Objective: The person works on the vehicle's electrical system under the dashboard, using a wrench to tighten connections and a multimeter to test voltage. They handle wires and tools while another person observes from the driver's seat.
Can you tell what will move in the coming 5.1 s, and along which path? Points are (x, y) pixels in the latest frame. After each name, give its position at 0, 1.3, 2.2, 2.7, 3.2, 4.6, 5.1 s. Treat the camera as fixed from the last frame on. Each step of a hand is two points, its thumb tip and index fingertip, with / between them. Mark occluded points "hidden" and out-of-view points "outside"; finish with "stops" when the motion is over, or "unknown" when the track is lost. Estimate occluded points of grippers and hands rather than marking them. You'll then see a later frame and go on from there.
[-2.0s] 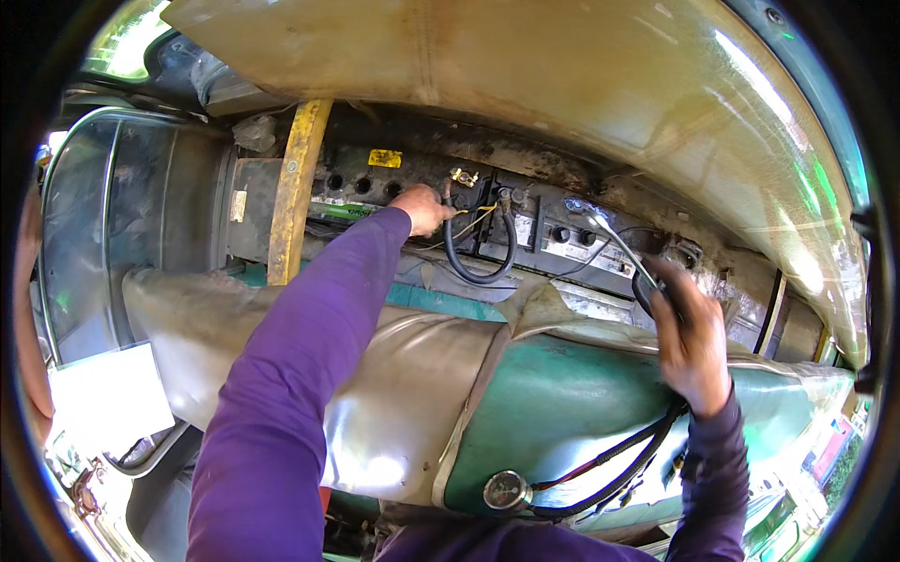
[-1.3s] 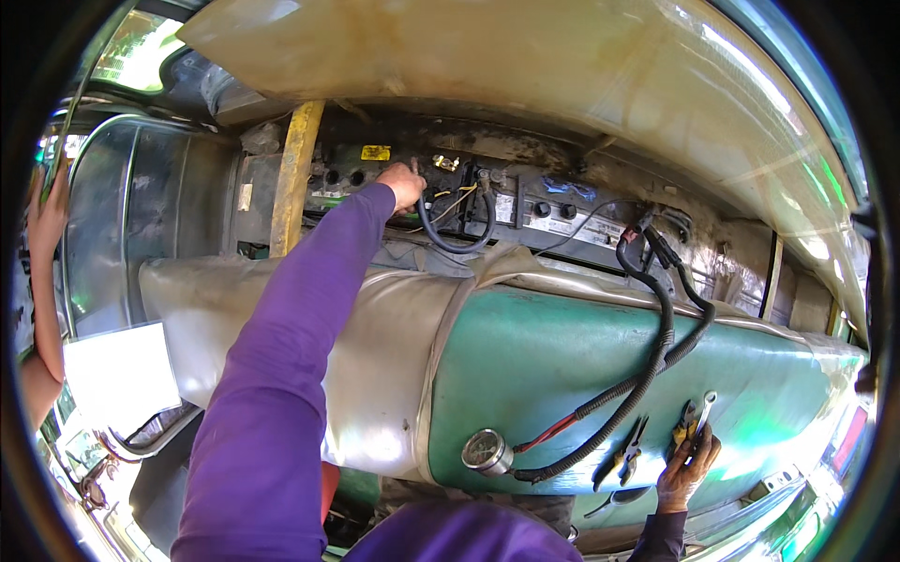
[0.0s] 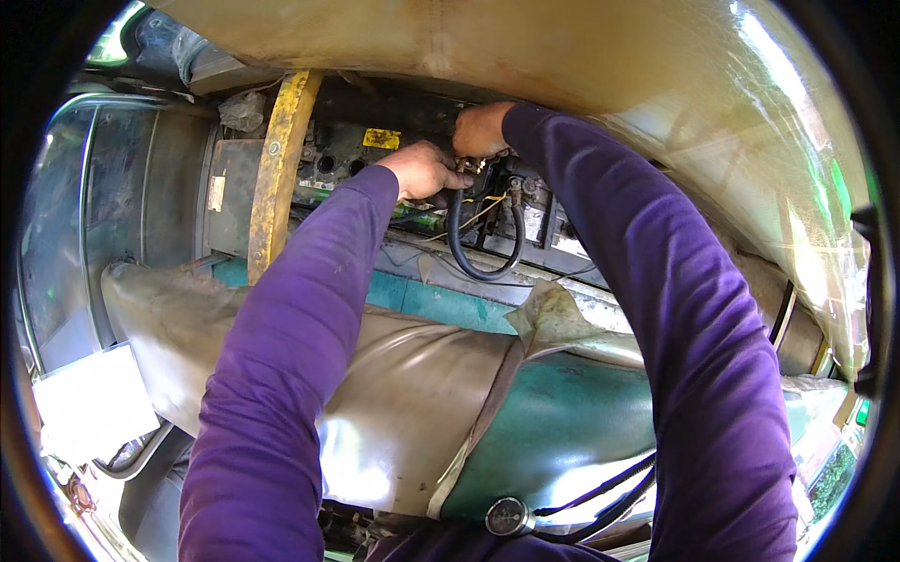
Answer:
short black battery jumper cable: (485, 275) (484, 275) (439, 245) (435, 238) stops
left hand: (469, 187)/(464, 184) (469, 184)/(458, 190) (439, 182)/(426, 175) (448, 185)/(436, 186) (445, 193)/(434, 184) (452, 153)/(438, 142) (463, 155)/(442, 153)
right hand: (467, 157)/(476, 151) (449, 156)/(469, 145) (439, 261)/(456, 258) (440, 255)/(453, 250) stops

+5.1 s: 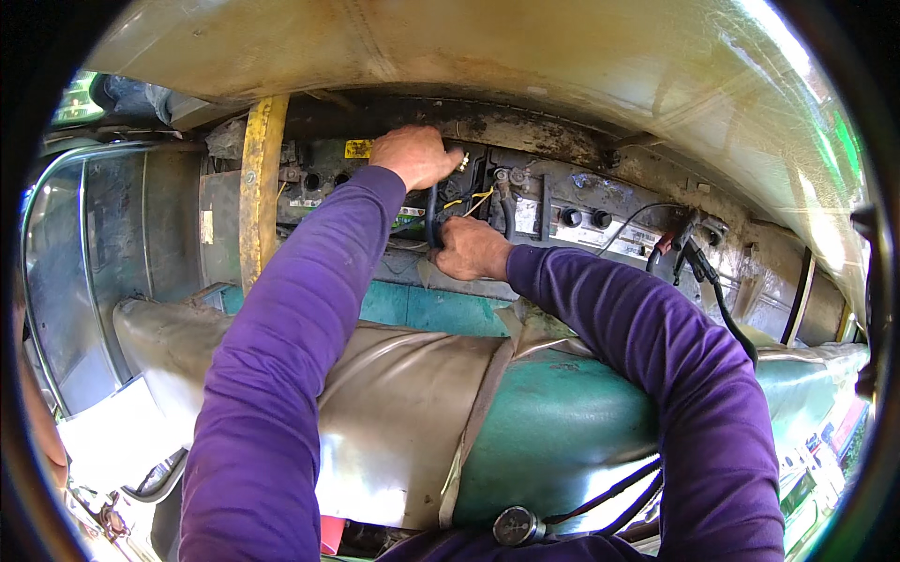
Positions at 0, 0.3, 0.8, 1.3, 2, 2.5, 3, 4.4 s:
short black battery jumper cable: (433, 239) (433, 239) (431, 238) (429, 237) (428, 237) (430, 237) (428, 233) (501, 238)
left hand: (446, 153)/(426, 154) (442, 161)/(425, 154) (451, 150)/(421, 154) (445, 148)/(420, 153) (440, 147)/(418, 150) (433, 180)/(429, 176) (434, 173)/(432, 170) (436, 186)/(421, 194)

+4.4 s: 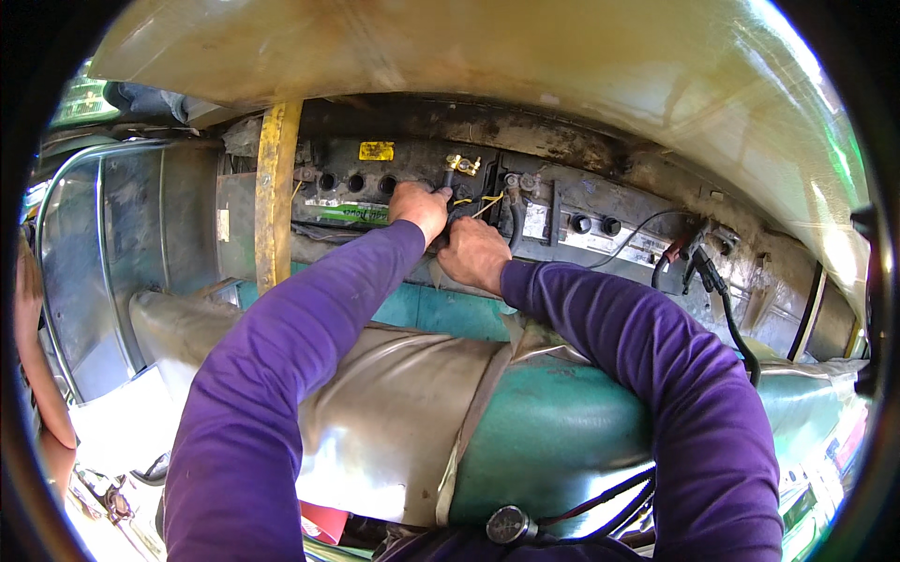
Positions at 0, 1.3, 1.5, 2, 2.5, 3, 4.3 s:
short black battery jumper cable: (512, 242) (479, 265) (479, 265) (482, 264) (482, 265) (479, 266) hidden
left hand: (449, 189)/(434, 196) (442, 222)/(410, 192) (443, 221)/(412, 189) (448, 218)/(413, 191) (447, 216)/(414, 188) (446, 215)/(418, 189) (351, 467)/(322, 448)
right hand: (444, 250)/(456, 248) (472, 161)/(458, 150) (465, 162)/(452, 150) (459, 165)/(461, 151) (468, 162)/(472, 156) (457, 158)/(478, 155) (602, 447)/(604, 445)

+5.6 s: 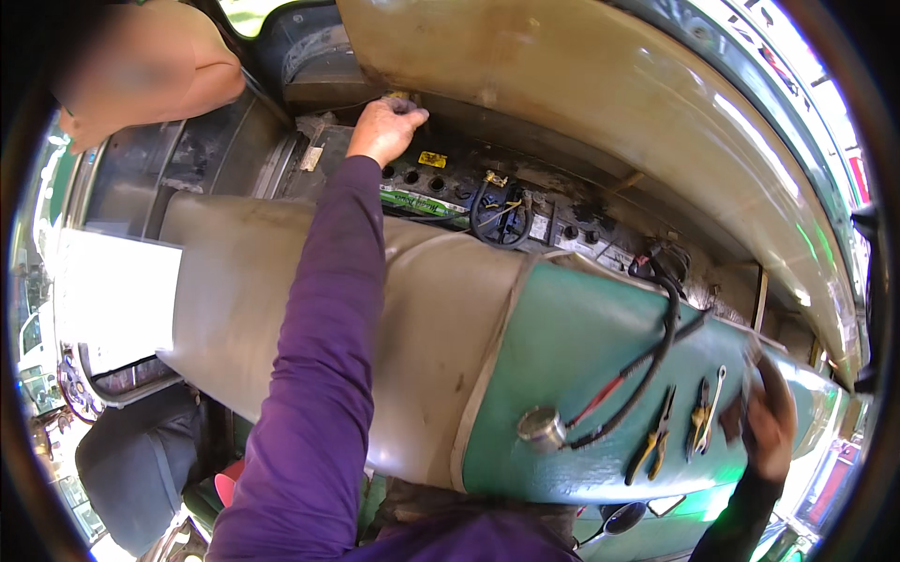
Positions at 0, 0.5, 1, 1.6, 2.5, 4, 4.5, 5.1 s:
small silver combination wrench: (747, 382) (501, 166) (495, 179) (494, 173) (501, 184) (659, 542) (659, 542) hidden
left hand: (428, 116)/(411, 113) (401, 102)/(389, 107) (420, 52)/(418, 61) (404, 51)/(407, 64) (412, 55)/(414, 64) (408, 251)/(392, 225) (414, 297)/(402, 270) (438, 73)/(426, 67)
right hand: (758, 403)/(751, 350) (507, 171)/(520, 177) (497, 178)/(509, 176) (495, 190)/(508, 195) (500, 194)/(510, 195) (579, 491)/(579, 484) (664, 497)/(663, 493) (743, 393)/(735, 395)

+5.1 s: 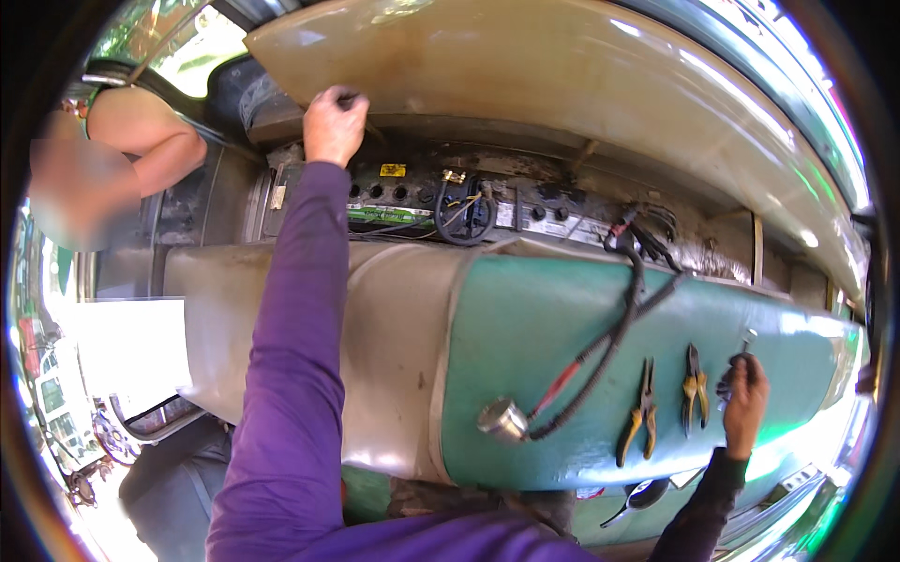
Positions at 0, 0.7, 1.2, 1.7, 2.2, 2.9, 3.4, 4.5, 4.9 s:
small silver combination wrench: (741, 360) (467, 182) (467, 187) (462, 177) (478, 184) (453, 211) (480, 187) (458, 216) (479, 188)
left hand: (362, 96)/(352, 92) (384, 97)/(379, 96) (383, 97)/(378, 97) (377, 96)/(374, 94) (388, 102)/(384, 102) (408, 161)/(405, 154) (395, 146)/(389, 145) (396, 139)/(384, 140) (398, 139)/(384, 142)
right hand: (741, 358)/(733, 359) (458, 177)/(479, 179) (459, 198)/(472, 192) (451, 169)/(468, 166) (477, 188)/(484, 191) (451, 227)/(449, 219) (476, 182)/(491, 177) (456, 229)/(459, 218) (470, 181)/(491, 183)

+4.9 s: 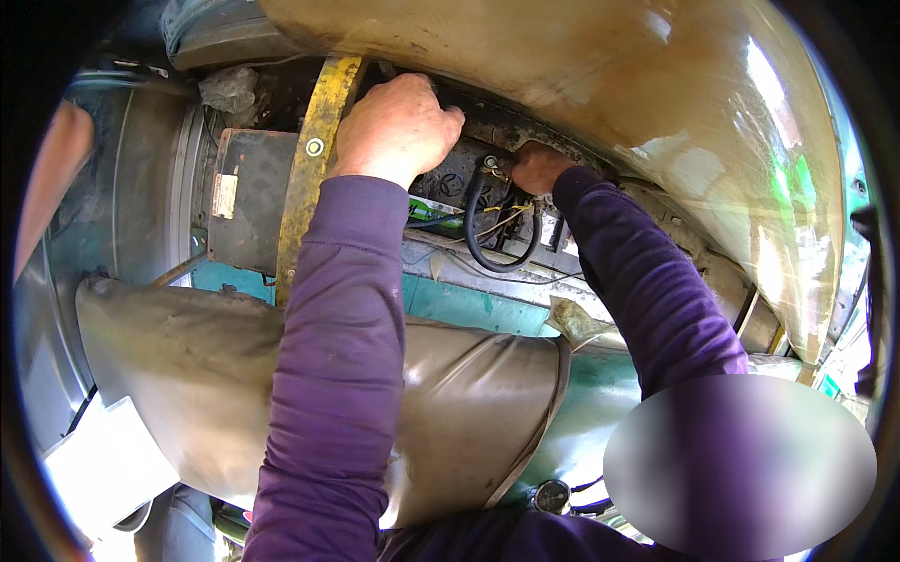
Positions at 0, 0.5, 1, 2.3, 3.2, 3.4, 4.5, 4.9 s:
left hand: (451, 113)/(413, 101) (454, 114)/(419, 99) (453, 113)/(420, 101) (461, 122)/(432, 102) (466, 123)/(437, 104) stops
right hand: (501, 162)/(521, 165) (480, 189)/(485, 200) (507, 178)/(521, 178) (497, 187)/(514, 185) (486, 167)/(493, 181) (487, 164)/(516, 155) (490, 169)/(518, 178) (484, 165)/(490, 179)

